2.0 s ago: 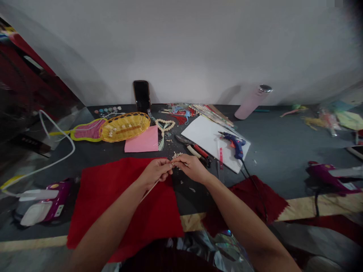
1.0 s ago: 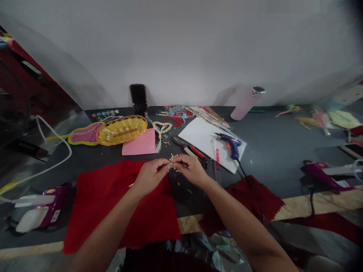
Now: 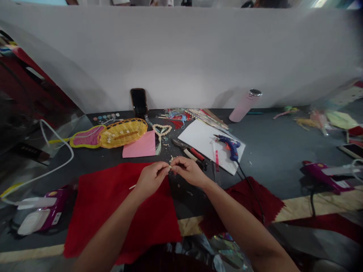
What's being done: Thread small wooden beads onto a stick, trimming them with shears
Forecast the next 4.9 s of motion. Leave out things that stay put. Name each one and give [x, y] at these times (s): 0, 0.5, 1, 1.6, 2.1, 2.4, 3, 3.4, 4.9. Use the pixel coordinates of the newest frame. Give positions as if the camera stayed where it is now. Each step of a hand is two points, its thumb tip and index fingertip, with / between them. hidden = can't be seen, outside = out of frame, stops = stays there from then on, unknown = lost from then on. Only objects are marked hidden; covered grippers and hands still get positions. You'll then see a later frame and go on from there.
thin wooden stick: [150, 178] [148, 177] [147, 177] [146, 174] [146, 175] [146, 175] [145, 174] [144, 172] [145, 164]
red and black handled shears: [189, 151] [189, 151] [189, 151] [189, 151] [189, 151] [189, 151] [187, 150] [194, 146] [173, 156]
left hand: [169, 168]/[171, 171] [168, 169]/[170, 172] [168, 170]/[169, 168] [167, 168]/[166, 169] [166, 168]/[165, 169] [166, 168]/[164, 169] [164, 166]/[163, 168] [162, 163]/[161, 164] [158, 157]/[158, 158]
right hand: [173, 168]/[172, 169] [173, 168]/[171, 170] [173, 167]/[173, 169] [172, 166]/[172, 170] [172, 166]/[172, 170] [174, 164]/[173, 166] [187, 154]/[191, 154] [191, 148]/[193, 149] [183, 167]/[174, 158]

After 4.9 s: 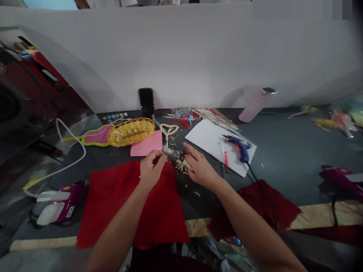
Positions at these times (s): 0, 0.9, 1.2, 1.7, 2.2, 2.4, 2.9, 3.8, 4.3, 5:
left hand: [166, 156]/[166, 157] [166, 159]/[167, 159] [167, 160]/[168, 165] [165, 160]/[165, 167] [163, 158]/[164, 157] [163, 160]/[166, 160] [162, 158]/[164, 159] [162, 158]/[165, 164] [163, 159]/[165, 158] [162, 159]/[165, 160]
right hand: [191, 167]/[182, 158] [191, 166]/[182, 150] [190, 167]/[181, 149] [190, 167]/[181, 151] [193, 163]/[186, 144] [192, 164]/[186, 145] [193, 165]/[185, 148] [193, 164]/[184, 147] [190, 165]/[184, 148] [190, 166]/[182, 151]

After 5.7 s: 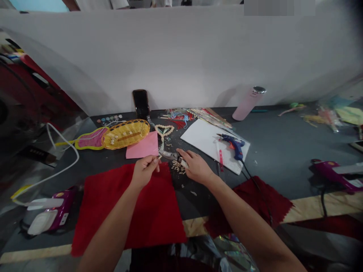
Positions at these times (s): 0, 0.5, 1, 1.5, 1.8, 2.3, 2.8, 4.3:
red and black handled shears: [179, 158] [177, 158] [178, 159] [177, 159] [178, 158] [181, 155] [185, 154] [284, 171]
left hand: [158, 159]/[160, 165] [159, 160]/[160, 157] [159, 161]/[162, 167] [158, 159]/[161, 167] [158, 159]/[159, 156] [157, 159]/[159, 159] [156, 158]/[159, 159] [162, 163]/[163, 162]
right hand: [185, 165]/[177, 150] [185, 166]/[178, 151] [186, 167]/[177, 150] [185, 166]/[177, 152] [187, 165]/[180, 149] [188, 162]/[181, 147] [191, 160]/[184, 145] [267, 171]/[279, 162]

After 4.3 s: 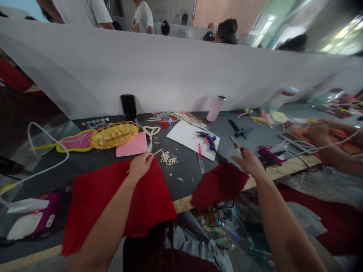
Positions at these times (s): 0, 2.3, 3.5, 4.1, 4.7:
thin wooden stick: [145, 160] [147, 159] [146, 159] [143, 156] [134, 146]
red and black handled shears: [238, 149] [236, 136] stops
blue cutting pliers: [240, 131] hidden [170, 133] [168, 132] [176, 136]
left hand: [153, 156]/[153, 157] [153, 154]/[154, 156] [154, 155]/[153, 155] [149, 153]/[149, 151] [145, 144]/[148, 142]

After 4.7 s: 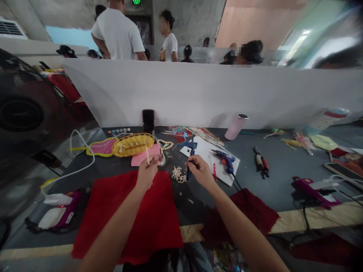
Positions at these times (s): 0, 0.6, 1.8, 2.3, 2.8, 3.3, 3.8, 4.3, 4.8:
thin wooden stick: [149, 159] [156, 173] [165, 171] [165, 171] [160, 165] [159, 169] stops
blue cutting pliers: [190, 154] [171, 165] [177, 170] [178, 170] [182, 165] [180, 168] stops
left hand: [159, 158]/[161, 157] [165, 165]/[170, 168] [176, 175]/[179, 175] [176, 174]/[178, 174] [162, 164]/[166, 163] [164, 167]/[166, 165] stops
right hand: [189, 164]/[189, 162] [184, 176]/[180, 168] [178, 189]/[182, 159] [171, 194]/[182, 158] [187, 180]/[186, 158] [185, 181]/[183, 160] [184, 182]/[181, 163] stops

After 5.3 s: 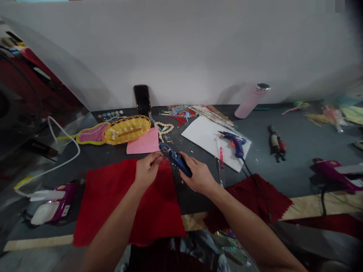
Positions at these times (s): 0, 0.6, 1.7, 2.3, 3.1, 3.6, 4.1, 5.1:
left hand: [160, 158]/[164, 155] [159, 157]/[165, 159] [163, 160]/[165, 160] [162, 160]/[164, 162] [162, 159]/[163, 159] [162, 159]/[164, 163] [163, 159]/[163, 157] [161, 158]/[163, 161]

